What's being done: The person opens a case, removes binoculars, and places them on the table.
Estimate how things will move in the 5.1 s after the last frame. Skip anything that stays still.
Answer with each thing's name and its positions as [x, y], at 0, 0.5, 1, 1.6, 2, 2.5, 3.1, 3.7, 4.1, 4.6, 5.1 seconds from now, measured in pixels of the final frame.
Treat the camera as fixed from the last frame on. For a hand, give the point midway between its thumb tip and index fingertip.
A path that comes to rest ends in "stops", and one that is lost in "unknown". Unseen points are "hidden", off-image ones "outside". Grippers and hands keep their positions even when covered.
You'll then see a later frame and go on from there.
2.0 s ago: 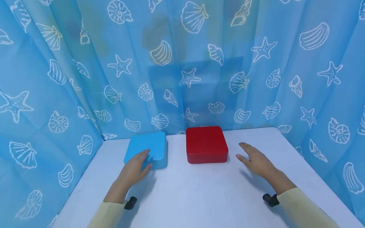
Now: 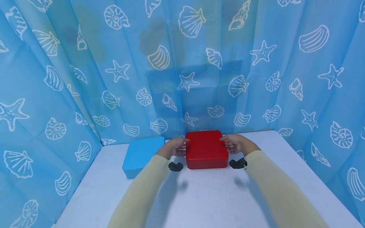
red square lid: [206, 145] [206, 145] [205, 145] [205, 144] [205, 145] [205, 145] [205, 144] [205, 144] [206, 145] [205, 152] [206, 159]
left hand: [191, 142] [193, 144] [192, 144] [192, 145] [192, 145] [193, 144] [193, 144] [192, 144] [189, 144] [188, 152] [188, 158]
right hand: [222, 139] [221, 141] [221, 143] [221, 143] [220, 143] [220, 144] [220, 144] [220, 142] [221, 142] [222, 149] [224, 155]

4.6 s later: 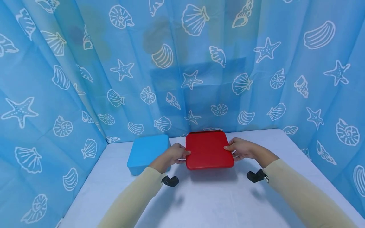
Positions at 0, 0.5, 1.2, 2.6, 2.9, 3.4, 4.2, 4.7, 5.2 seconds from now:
red square lid: [209, 149] [210, 157] [212, 166] [217, 196] [218, 201] [219, 205] [218, 207] stops
left hand: [192, 150] [192, 156] [193, 164] [193, 193] [194, 197] [195, 201] [195, 203] [194, 201] [194, 165]
right hand: [226, 147] [227, 153] [232, 163] [237, 189] [239, 194] [240, 198] [241, 202] [240, 200] [232, 172]

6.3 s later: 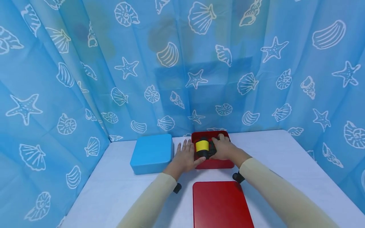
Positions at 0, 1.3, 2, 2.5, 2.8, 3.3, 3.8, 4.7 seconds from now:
yellow and black binoculars: [211, 148] [210, 148] [210, 146] [212, 143] [216, 140] [230, 139] [242, 138] [257, 145]
right hand: [213, 147] [212, 147] [212, 146] [214, 142] [217, 140] [229, 139] [242, 139] [255, 145]

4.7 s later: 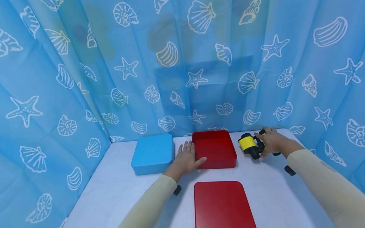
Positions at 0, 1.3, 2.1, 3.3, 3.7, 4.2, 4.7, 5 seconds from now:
yellow and black binoculars: [258, 144] [268, 146] stops
right hand: [256, 145] [266, 148] [269, 145] [208, 140] [191, 142] [175, 146] stops

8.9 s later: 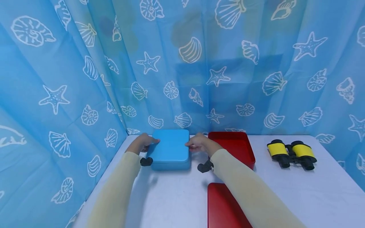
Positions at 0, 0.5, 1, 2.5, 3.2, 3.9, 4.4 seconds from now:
light blue square lid: [169, 145] [166, 150] [162, 158] [158, 192] [157, 202] [158, 205] [158, 205]
left hand: [157, 139] [153, 142] [150, 150] [146, 181] [146, 189] stops
right hand: [189, 142] [189, 145] [186, 152] [185, 183] [185, 192] [186, 196] [187, 195]

